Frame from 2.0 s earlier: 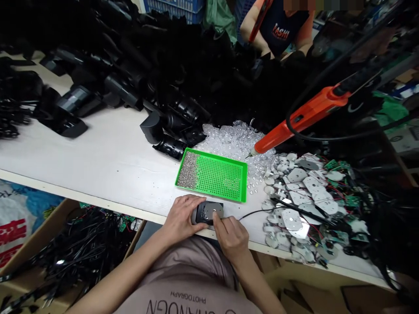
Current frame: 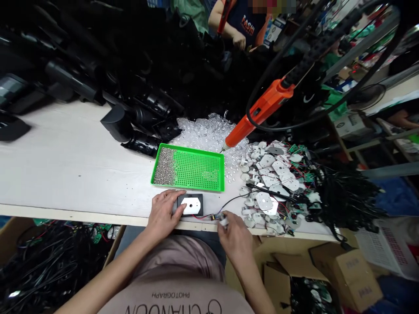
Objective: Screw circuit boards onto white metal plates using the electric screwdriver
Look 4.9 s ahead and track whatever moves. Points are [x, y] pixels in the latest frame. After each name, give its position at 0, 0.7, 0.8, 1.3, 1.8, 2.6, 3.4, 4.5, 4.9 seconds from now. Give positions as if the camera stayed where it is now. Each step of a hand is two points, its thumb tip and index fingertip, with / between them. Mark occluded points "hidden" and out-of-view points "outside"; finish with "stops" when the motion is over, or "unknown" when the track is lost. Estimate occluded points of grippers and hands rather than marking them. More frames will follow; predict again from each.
orange electric screwdriver: [261, 111] [261, 111] [261, 111] [261, 111] [261, 111] [261, 111] [254, 105] [242, 156] [256, 148]
left hand: [183, 203]/[184, 193] [183, 206]/[185, 194] [183, 206]/[185, 194] [182, 205]/[186, 193] [180, 204]/[185, 192] [185, 210]/[184, 192] [192, 208]/[193, 196] [189, 205]/[192, 196] [187, 207]/[191, 193]
right hand: [221, 221]/[222, 214] [198, 206]/[196, 200] [198, 207]/[199, 201] [190, 210]/[190, 202] [187, 210]/[186, 203] [198, 221]/[197, 220] [222, 118]/[241, 99] [235, 171]/[230, 159] [255, 166]/[238, 153]

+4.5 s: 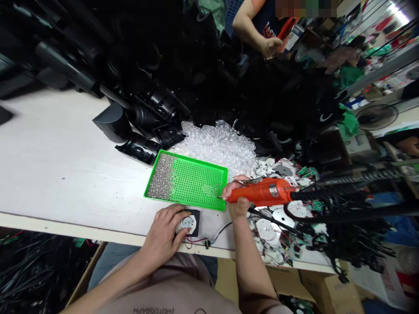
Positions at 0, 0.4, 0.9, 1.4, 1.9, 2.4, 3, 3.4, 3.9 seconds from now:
orange electric screwdriver: [259, 192] [286, 194] [276, 223] [281, 239] [277, 229] [245, 220] [292, 195] [260, 171] [259, 172]
left hand: [185, 226]/[189, 215] [183, 228]/[188, 212] [188, 235]/[190, 230] [188, 238]/[189, 236] [184, 231]/[186, 211] [186, 228]/[187, 215] [186, 224]/[189, 211] [186, 223]/[180, 207] [186, 223]/[181, 208]
right hand: [244, 201]/[237, 180] [273, 207]/[251, 180] [281, 260]/[229, 202] [280, 282]/[227, 215] [264, 266]/[233, 205] [218, 243]/[207, 205] [272, 206]/[257, 171] [244, 176]/[239, 162] [243, 176]/[241, 161]

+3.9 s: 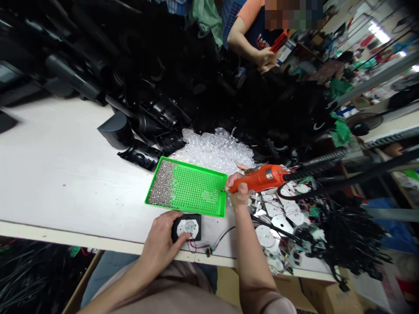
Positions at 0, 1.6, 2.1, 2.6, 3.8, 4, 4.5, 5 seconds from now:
orange electric screwdriver: [258, 180] [261, 224] [235, 235] hidden [274, 234] [245, 238] [233, 252] [285, 266]
black rectangular jig: [187, 227] [183, 236] [181, 233] [185, 234] [186, 234] [184, 233] [181, 234] [186, 234]
white plate with wired motor, circuit board and cable: [188, 229] [184, 236] [182, 234] [185, 235] [186, 235] [184, 234] [182, 233] [186, 235]
left hand: [187, 231]/[182, 215] [180, 242]/[178, 220] [181, 240]/[181, 219] [178, 237]/[181, 217] stops
right hand: [244, 183]/[240, 169] [232, 269]/[209, 212] [193, 268]/[188, 222] unknown

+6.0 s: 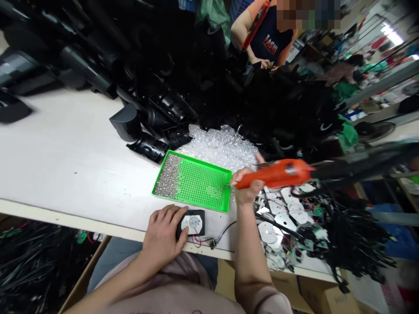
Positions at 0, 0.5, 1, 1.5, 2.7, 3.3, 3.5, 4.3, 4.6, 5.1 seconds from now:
orange electric screwdriver: [274, 175] [269, 234] [250, 245] [248, 247] [267, 110] stops
white plate with wired motor, circuit board and cable: [192, 224] [192, 225] [191, 225] [192, 224] [224, 225] [210, 226] [202, 242] hidden [85, 237] hidden
left hand: [185, 225]/[187, 208] [186, 227]/[188, 208] [185, 227]/[187, 209] [186, 227]/[188, 210] [195, 246]/[196, 211] [221, 261]/[223, 256] [203, 277]/[211, 266] unknown
right hand: [265, 183]/[256, 158] [249, 262]/[229, 202] [223, 263]/[208, 230] [218, 259]/[203, 230] [229, 227]/[225, 213] [292, 231]/[288, 222] [344, 260]/[349, 250] outside outside [246, 194]/[245, 196]

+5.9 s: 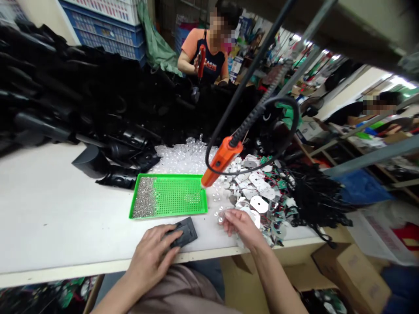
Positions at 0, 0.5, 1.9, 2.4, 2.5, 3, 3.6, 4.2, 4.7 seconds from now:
white plate with wired motor, circuit board and cable: hidden hidden hidden hidden hidden [311, 166] [251, 244] [239, 263] [169, 267]
clear plastic lens: [221, 217] [178, 240] [180, 234] stops
right hand: [223, 214]/[218, 220] [186, 253]/[179, 246] [303, 184]/[301, 182] [350, 137]/[339, 143] [335, 139]/[336, 140] outside [374, 234]/[365, 221] [221, 303]/[216, 295] [198, 264]/[195, 268]

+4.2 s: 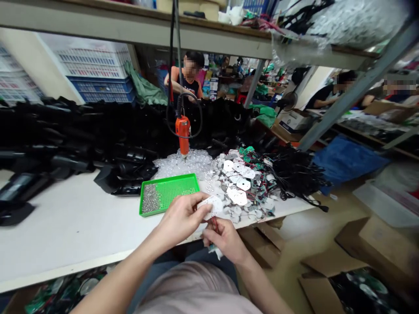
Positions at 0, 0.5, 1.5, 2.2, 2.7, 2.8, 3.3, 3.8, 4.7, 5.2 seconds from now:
white plate with wired motor, circuit board and cable: [211, 208] [172, 237] [180, 221] [180, 223] [180, 222] [182, 224] [182, 225] [182, 223] [184, 224] [179, 222]
left hand: [211, 206]/[212, 210] [174, 231]/[173, 223] [177, 238]/[175, 215] [174, 236]/[174, 214] [176, 223]/[175, 214] stops
right hand: [201, 232]/[203, 237] [193, 229]/[193, 235] [187, 230]/[180, 223] [187, 231]/[180, 223] [206, 225]/[205, 226] [224, 235]/[225, 239] [231, 245]/[228, 242] [229, 196]/[224, 193] [183, 260]/[182, 252] [205, 221]/[197, 218]

